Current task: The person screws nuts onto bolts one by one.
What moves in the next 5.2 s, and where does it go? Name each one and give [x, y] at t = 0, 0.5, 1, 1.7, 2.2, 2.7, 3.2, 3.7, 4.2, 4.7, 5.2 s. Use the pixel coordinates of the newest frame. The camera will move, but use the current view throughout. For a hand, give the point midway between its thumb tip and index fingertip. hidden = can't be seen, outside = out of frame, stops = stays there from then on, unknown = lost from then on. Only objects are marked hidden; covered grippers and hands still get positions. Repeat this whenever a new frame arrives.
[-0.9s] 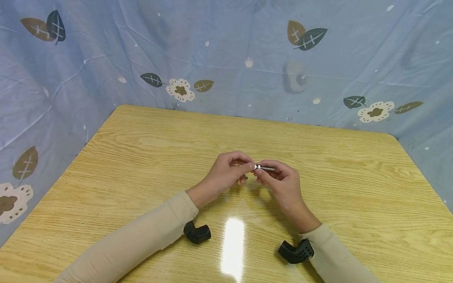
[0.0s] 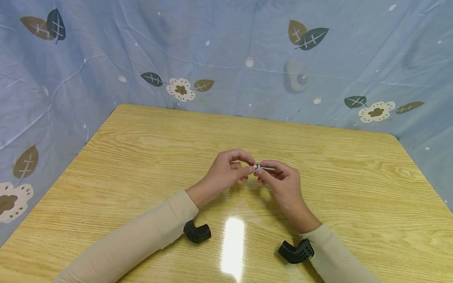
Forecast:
long silver bolt: [265, 167] [265, 168] [265, 168] [264, 169] [264, 168] [264, 168] [264, 168] [264, 168] [256, 161] [255, 161] [250, 160]
small silver nut: [256, 167] [255, 167] [255, 166] [254, 167] [254, 167] [254, 166] [254, 167] [254, 166] [248, 161] [246, 160] [243, 157]
left hand: [257, 166] [256, 165] [257, 166] [256, 167] [255, 164] [256, 166] [255, 166] [255, 165] [249, 159] [248, 159] [244, 157]

